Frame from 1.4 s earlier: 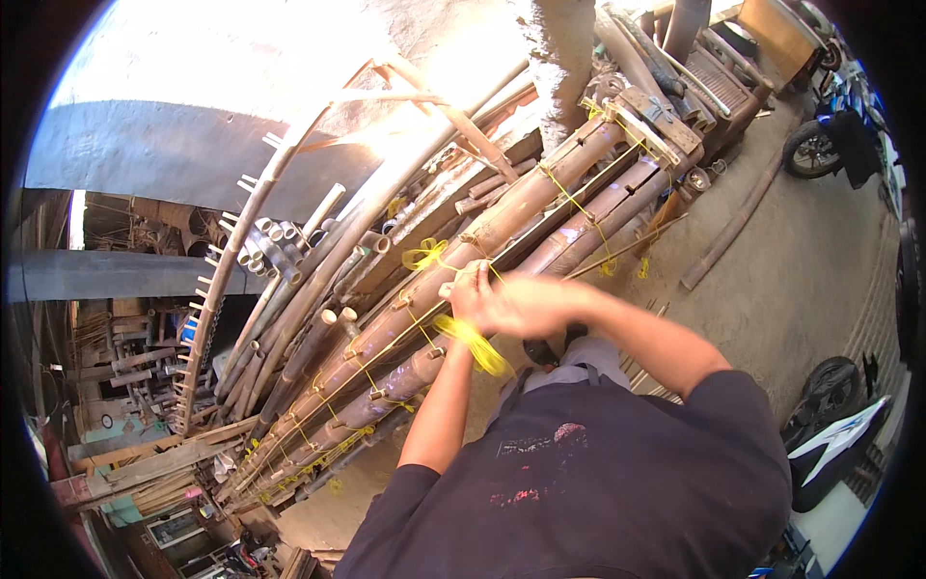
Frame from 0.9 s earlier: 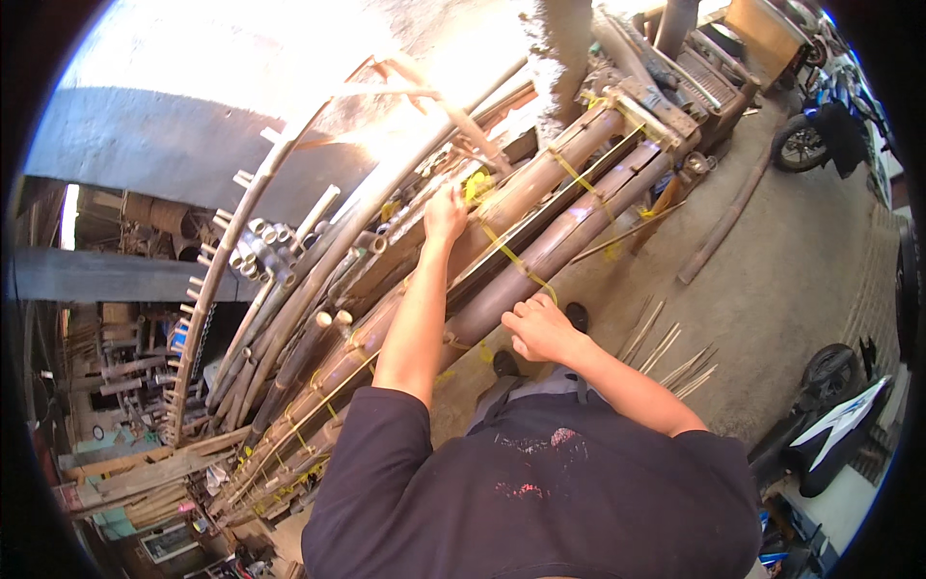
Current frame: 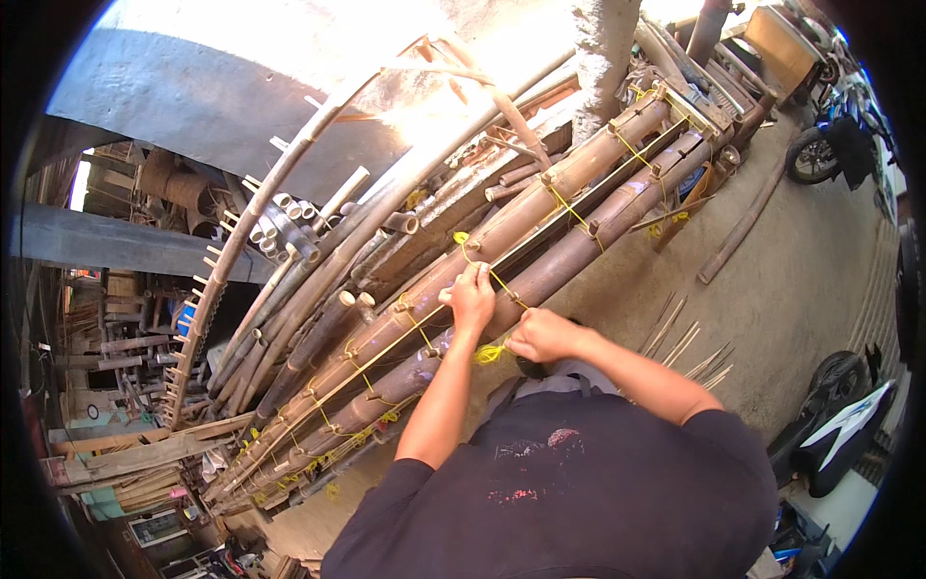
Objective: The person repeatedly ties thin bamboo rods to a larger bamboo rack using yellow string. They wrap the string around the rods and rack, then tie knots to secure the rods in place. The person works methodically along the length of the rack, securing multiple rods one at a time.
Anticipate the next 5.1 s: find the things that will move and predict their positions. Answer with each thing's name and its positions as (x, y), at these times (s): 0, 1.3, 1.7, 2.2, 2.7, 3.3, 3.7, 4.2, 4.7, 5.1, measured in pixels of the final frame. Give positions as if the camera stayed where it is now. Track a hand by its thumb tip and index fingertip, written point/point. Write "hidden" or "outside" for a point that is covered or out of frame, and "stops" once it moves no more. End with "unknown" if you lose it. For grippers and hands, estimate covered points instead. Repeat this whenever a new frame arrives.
yellow string with bundled ends: (420, 330) (413, 355) (416, 338) (419, 327) stops
yellow string with bundled ends: (362, 373) (362, 373) (380, 374) (406, 375) (366, 388) (367, 374) (360, 375) stops
yellow string with bundled ends: hidden (317, 423) (317, 423) (317, 423) (317, 423) (317, 423) (302, 392) (317, 425) (321, 412) (313, 421)
yellow string with bundled ends: hidden hidden hidden (291, 448) (291, 448) (291, 448) (291, 448) (291, 448) (291, 448) (311, 460)
left hand: (482, 265)/(484, 267) (416, 325)/(422, 325) (386, 262)/(388, 258) (380, 364)/(370, 350) (367, 358)/(371, 357) (331, 324)/(332, 315) (332, 401)/(326, 386) (322, 396)/(328, 393) (298, 357)/(301, 348) (310, 423)/(303, 410)
right hand: (498, 345)/(519, 345) (402, 375)/(423, 379) (439, 392)/(449, 387) (348, 374)/(341, 376) (363, 423)/(379, 421) (406, 409)/(394, 413) (285, 410)/(290, 414) (332, 459)/(348, 457) (368, 436)/(358, 437) (271, 445)/(272, 443)

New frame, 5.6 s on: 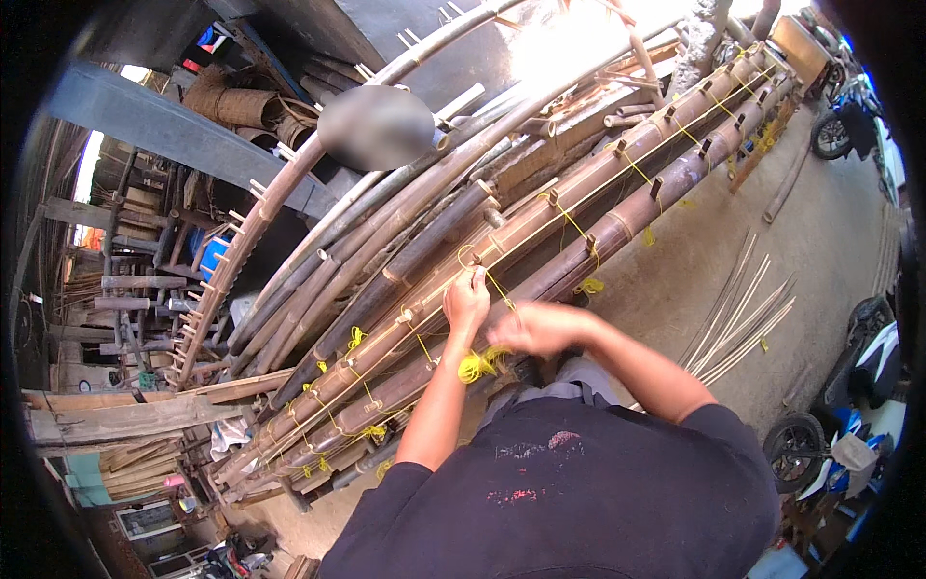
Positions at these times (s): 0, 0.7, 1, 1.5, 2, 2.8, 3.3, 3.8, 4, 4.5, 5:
yellow string with bundled ends: (421, 342) (421, 342) (477, 324) (426, 359) (424, 342) (427, 335) stops
yellow string with bundled ends: (363, 385) (363, 385) (363, 385) (363, 385) (346, 372) (323, 354) (364, 378) stops
yellow string with bundled ends: hidden hidden (319, 406) (319, 406) (319, 406) (319, 406) (319, 406) (319, 406) (325, 416) (305, 423) (327, 401)
left hand: (483, 267)/(482, 270) (409, 268)/(407, 262) (433, 324)/(418, 312) (419, 321)/(422, 321) (398, 262)/(399, 260) (371, 360)/(377, 357) (341, 329)/(350, 325) (314, 354)/(316, 349) (348, 400)/(343, 388) (334, 392)/(338, 387) (316, 333)/(319, 330)
right hand: (494, 324)/(514, 333) (453, 399)/(447, 392) (387, 341)/(381, 346) (418, 399)/(438, 399) (445, 400)/(454, 395) (321, 337)/(345, 342) (377, 429)/(385, 421) (373, 435)/(367, 441) (337, 410)/(331, 411) (308, 419)/(324, 423) (343, 441)/(347, 439)

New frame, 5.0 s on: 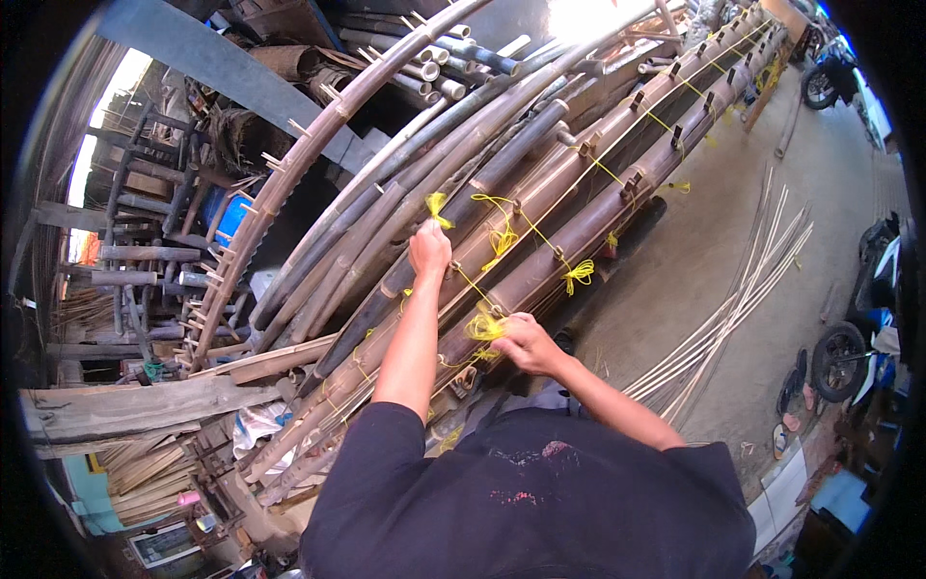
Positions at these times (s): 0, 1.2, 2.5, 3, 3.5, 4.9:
yellow string with bundled ends: (365, 377) (365, 377) (321, 398) (376, 394) (371, 385) (371, 385)
yellow string with bundled ends: hidden (330, 409) hidden hidden (351, 411) (350, 405)
left hand: (436, 218)/(434, 220) (418, 323)/(421, 321) (379, 372)/(385, 370) (350, 307)/(355, 303) (350, 402)/(355, 400) (316, 354)/(326, 354)
right hand: (500, 341)/(499, 341) (434, 404)/(451, 396) (335, 401)/(353, 404) (399, 441)/(418, 439) (373, 426)/(369, 428) (360, 453)/(382, 458)

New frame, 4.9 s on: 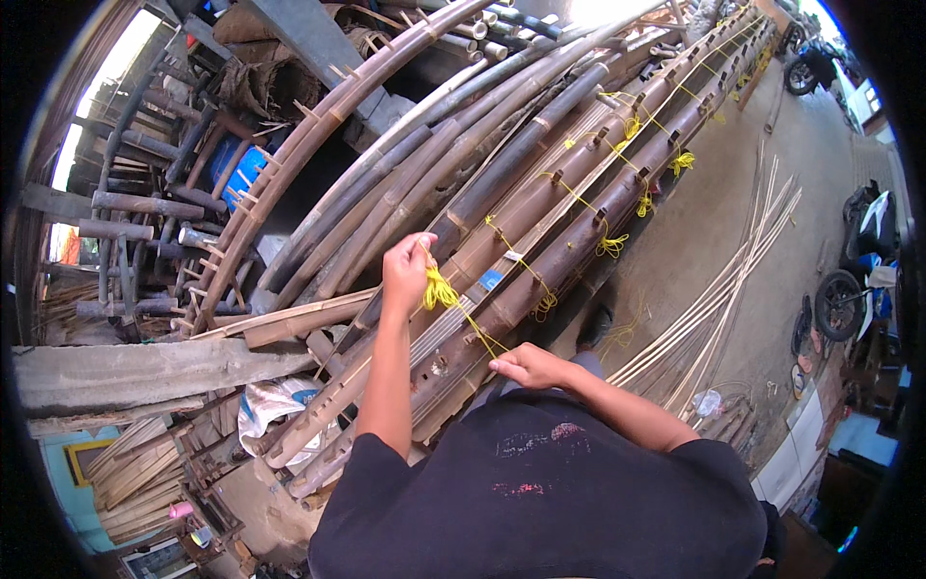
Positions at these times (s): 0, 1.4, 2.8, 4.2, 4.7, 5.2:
yellow string with bundled ends: (658, 124) (658, 124) (658, 124) (644, 133) (636, 137) (619, 139)
yellow string with bundled ends: (463, 311) (437, 326) (420, 327) hidden hidden hidden
left hand: (423, 244)/(433, 247) (426, 257)/(436, 253) (395, 292)/(385, 293) (609, 126)/(597, 115) (606, 127)/(604, 120) (508, 98)/(490, 84)
right hand: (491, 366)/(514, 371) (450, 294)/(451, 325) (617, 205)/(608, 215) (653, 172)/(656, 184) (656, 180)/(656, 195) (688, 126)/(692, 138)

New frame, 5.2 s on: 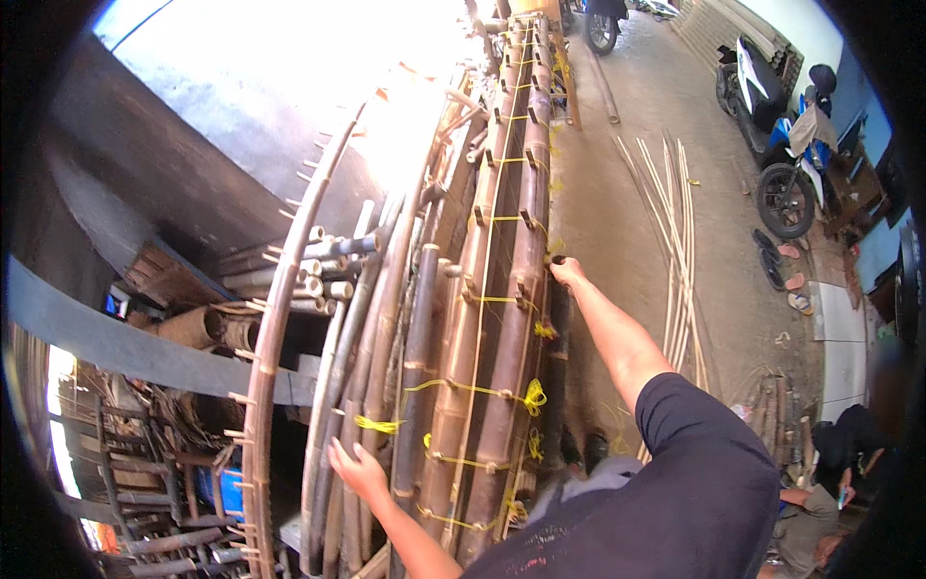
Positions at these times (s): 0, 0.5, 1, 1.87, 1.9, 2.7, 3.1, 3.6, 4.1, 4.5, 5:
thin bamboo rod: hidden hidden (695, 276) (716, 232) (722, 223) (611, 79) (539, 146) (556, 67) (564, 23) (543, 13) (539, 0)
left hand: (358, 443)/(338, 434) (549, 371)/(548, 359) (690, 399)/(682, 388) (675, 392)/(666, 389) (675, 385)/(665, 383) (553, 306)/(542, 310) (445, 413)/(455, 432) (488, 155)/(477, 157) (546, 43)/(536, 42) (528, 46)/(525, 47) (535, 45)/(532, 46)
right hand: (549, 263)/(561, 266) (569, 334)/(570, 331) (676, 356)/(676, 362) (712, 314)/(709, 321) (716, 307)/(713, 313) (559, 170)/(552, 179) (519, 280)/(508, 293) (631, 162)/(629, 171) (621, 87)/(618, 93) (602, 72)/(600, 77) (557, 46)/(556, 51)

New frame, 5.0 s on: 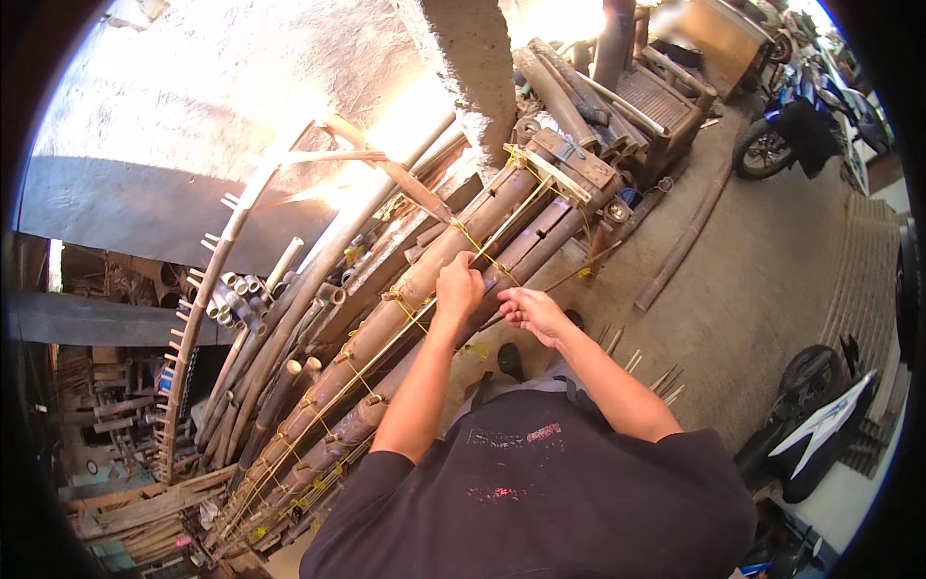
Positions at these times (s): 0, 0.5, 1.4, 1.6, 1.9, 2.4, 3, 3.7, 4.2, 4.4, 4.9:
thin bamboo rod: (379, 356) (392, 329) (401, 314) (467, 233) stops
yellow string with bundled ends: (538, 174) (538, 174) (538, 174) (538, 174) (538, 174) (378, 177) (486, 158) (498, 143) (478, 140) (488, 130) (465, 136)
yellow string with bundled ends: (485, 253) (417, 280) (497, 298) (493, 254) (483, 258) (479, 243) stops
left hand: (470, 268)/(471, 257) (479, 266)/(472, 264) (470, 257)/(473, 259) (434, 199)/(441, 201) (458, 198)/(449, 204) (540, 201)/(534, 205) (531, 204)/(528, 207) (535, 203)/(535, 208) stops
right hand: (514, 293)/(502, 300) (414, 253)/(413, 246) (511, 294)/(517, 306) (572, 260)/(565, 270) (568, 280)/(560, 280) (462, 182)/(463, 178) (491, 144)/(486, 152) (513, 113)/(509, 124) (476, 122)/(483, 135) (471, 107)/(478, 124) (460, 99)/(467, 125)

